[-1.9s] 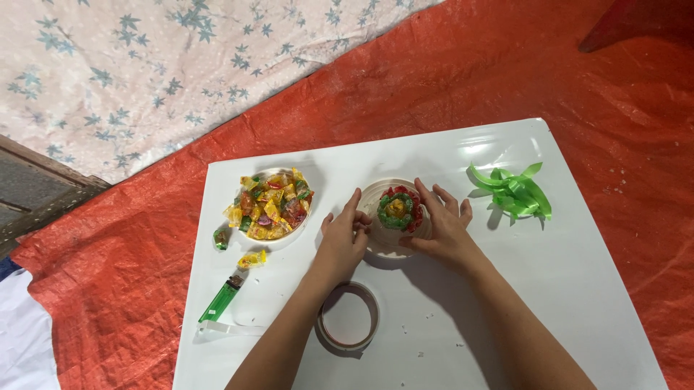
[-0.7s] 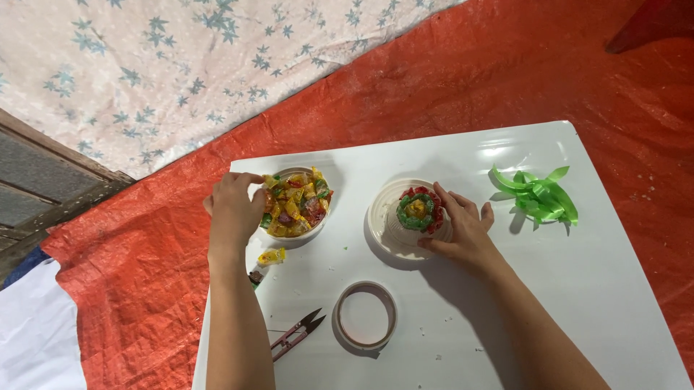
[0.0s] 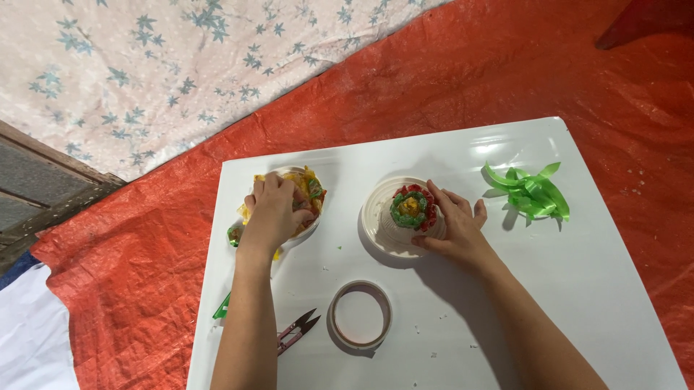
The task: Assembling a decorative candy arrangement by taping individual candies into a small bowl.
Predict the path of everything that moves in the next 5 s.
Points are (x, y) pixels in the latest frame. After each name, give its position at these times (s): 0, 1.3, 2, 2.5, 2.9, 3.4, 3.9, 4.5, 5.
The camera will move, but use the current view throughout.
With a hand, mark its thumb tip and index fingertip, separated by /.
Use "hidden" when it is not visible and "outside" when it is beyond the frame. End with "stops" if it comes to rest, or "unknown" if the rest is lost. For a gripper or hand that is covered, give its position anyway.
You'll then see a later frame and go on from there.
orange wrapped candy: hidden hidden hidden (353, 196) (418, 230) (431, 228) (429, 231) (429, 245) (422, 246)
left hand: (307, 216)/(299, 204) (255, 186)/(254, 186) (272, 188)/(263, 181) (349, 200)/(343, 193) (417, 225)/(408, 222) (429, 228)/(424, 225) (405, 220)/(411, 206) (429, 234)/(417, 243) (424, 236)/(417, 247)
right hand: (410, 241)/(431, 180) (410, 241)/(431, 179) (410, 242)/(432, 178) (435, 224)/(450, 173) (436, 233)/(424, 229) (436, 234)/(435, 237) (434, 243)/(438, 227) (441, 228)/(414, 247) (419, 256)/(409, 258)

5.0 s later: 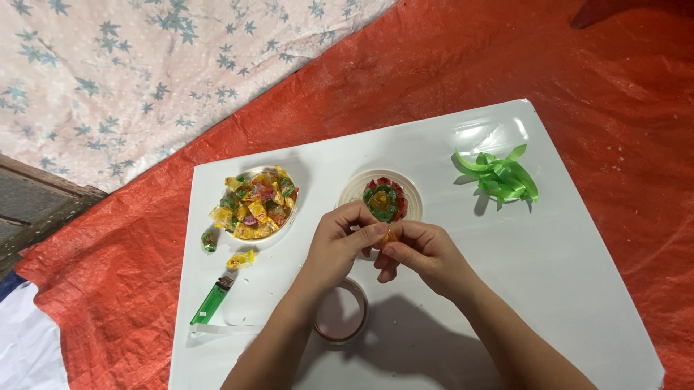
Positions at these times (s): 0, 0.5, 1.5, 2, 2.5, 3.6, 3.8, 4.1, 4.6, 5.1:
orange wrapped candy: (387, 237) (384, 243) (383, 244) (366, 227) (377, 230) hidden hidden hidden hidden hidden
roll of double-sided tape: (339, 310) (339, 310) (339, 310) (339, 310) (339, 310) (356, 262) (355, 266) (357, 257) (355, 244) (362, 233)
pink thread snips: hidden hidden hidden hidden hidden hidden hidden (268, 335) (297, 298) (379, 288)
left hand: (387, 227)/(382, 239) (384, 227)/(378, 240) (383, 225)/(377, 240) (357, 200)/(348, 228) (371, 225)/(366, 231) (339, 276)/(346, 274) (324, 282)/(326, 252) (279, 344)/(275, 314) (302, 308)/(299, 290) (381, 299)/(399, 306)
right hand: (384, 247)/(376, 250) (385, 252)/(374, 254) (378, 267)/(367, 254) (381, 241)/(384, 207) (379, 243)/(374, 219) (386, 269)/(358, 260) (377, 269)/(365, 277) (388, 258)/(375, 260) (386, 242)/(379, 251) (391, 235)/(386, 241)

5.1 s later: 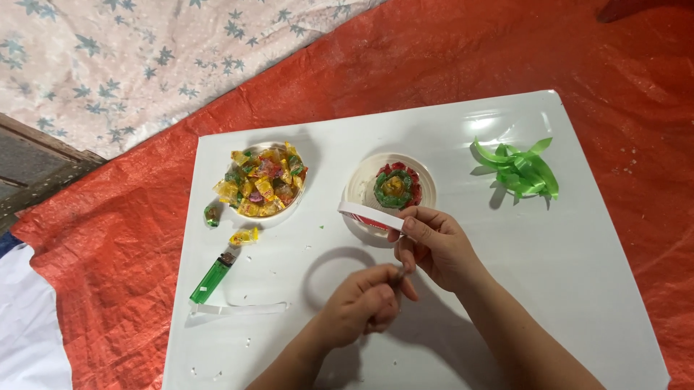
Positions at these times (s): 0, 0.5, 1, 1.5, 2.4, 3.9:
roll of double-sided tape: (372, 219) (366, 219) (358, 227) (357, 227) (358, 225) (360, 231)
pink thread snips: (397, 278) (375, 256) (375, 250) (375, 249) (378, 248) (288, 288)
left hand: (391, 289)/(409, 296) (376, 264)/(387, 279) (378, 265)/(388, 281) (376, 264)/(388, 282) (377, 264)/(388, 280) (294, 295)/(285, 278)
right hand: (405, 223)/(398, 229) (400, 231)/(393, 229) (390, 242)/(381, 238) (388, 242)/(378, 240) (388, 242)/(379, 239) (391, 237)/(377, 236)

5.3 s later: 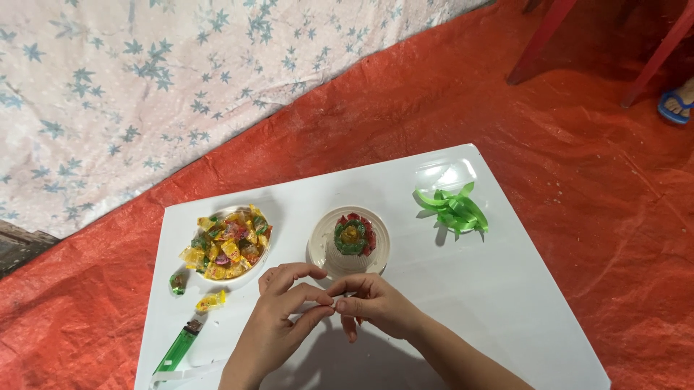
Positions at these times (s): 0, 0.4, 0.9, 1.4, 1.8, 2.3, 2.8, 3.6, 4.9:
orange wrapped candy: hidden hidden hidden (380, 224) (365, 237) (345, 252) (376, 220) (372, 222) (374, 228)
roll of double-sided tape: (331, 300) (312, 318) outside stops
left hand: (330, 307)/(331, 305) (297, 293)/(299, 295) (274, 266)/(277, 264) (310, 228)/(315, 226) (345, 237)/(346, 220) (345, 246)/(316, 201) (350, 245)/(363, 239) (351, 249)/(361, 237) (342, 249)/(352, 239)
right hand: (334, 305)/(327, 308) (331, 320)/(311, 316) outside (376, 235)/(379, 192) (370, 244)/(368, 223) (348, 264)/(343, 246) (374, 239)/(380, 218) (370, 244)/(377, 220) (376, 247)/(382, 227)

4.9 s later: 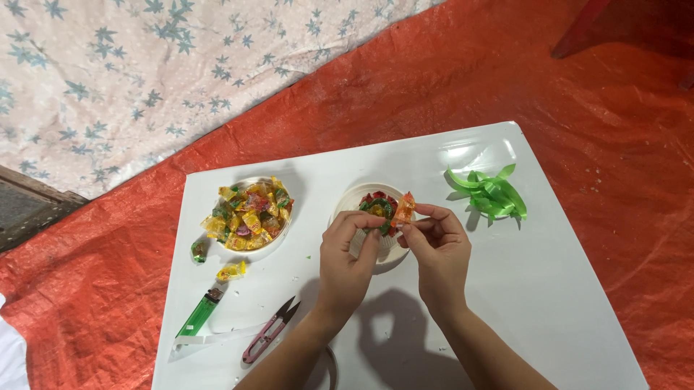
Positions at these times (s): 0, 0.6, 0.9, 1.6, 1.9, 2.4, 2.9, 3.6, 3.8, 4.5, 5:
orange wrapped candy: (404, 210) (386, 217) (381, 214) (389, 210) (393, 218) (379, 227) (383, 225) (426, 209) (408, 231) (361, 219) (377, 239)
left hand: (370, 230)/(382, 220) (381, 237)/(370, 201) (365, 227)/(356, 196) (373, 232)/(375, 228) (379, 233)/(380, 234) (372, 242)/(372, 246) (365, 243)/(370, 246) (397, 280)/(401, 275) (376, 245)/(377, 206) (360, 224)/(356, 212) (378, 243)/(378, 236)
right hand: (405, 230)/(414, 209) (390, 239)/(399, 206) (387, 235)/(398, 197) (395, 227)/(393, 227) (388, 234)/(389, 237) (382, 244)/(384, 245) (383, 244)/(384, 248) (444, 223)/(435, 219) (426, 238)/(420, 242) (399, 239)/(414, 172) (381, 245)/(392, 186)

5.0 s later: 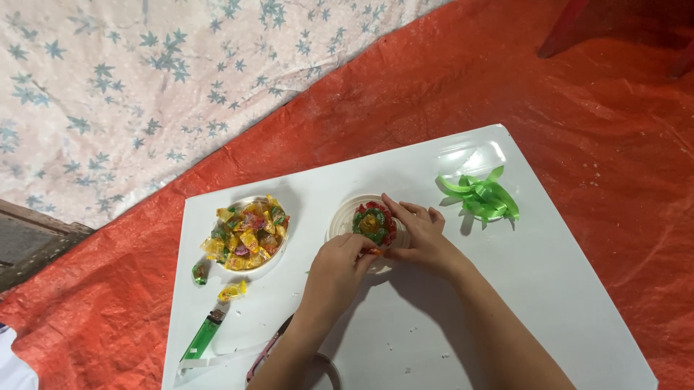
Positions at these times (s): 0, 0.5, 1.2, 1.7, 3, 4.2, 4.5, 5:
left hand: (375, 255)/(374, 247) (379, 253)/(377, 248) (379, 251)/(377, 250) (379, 252)/(378, 253) (377, 245)/(343, 201) stops

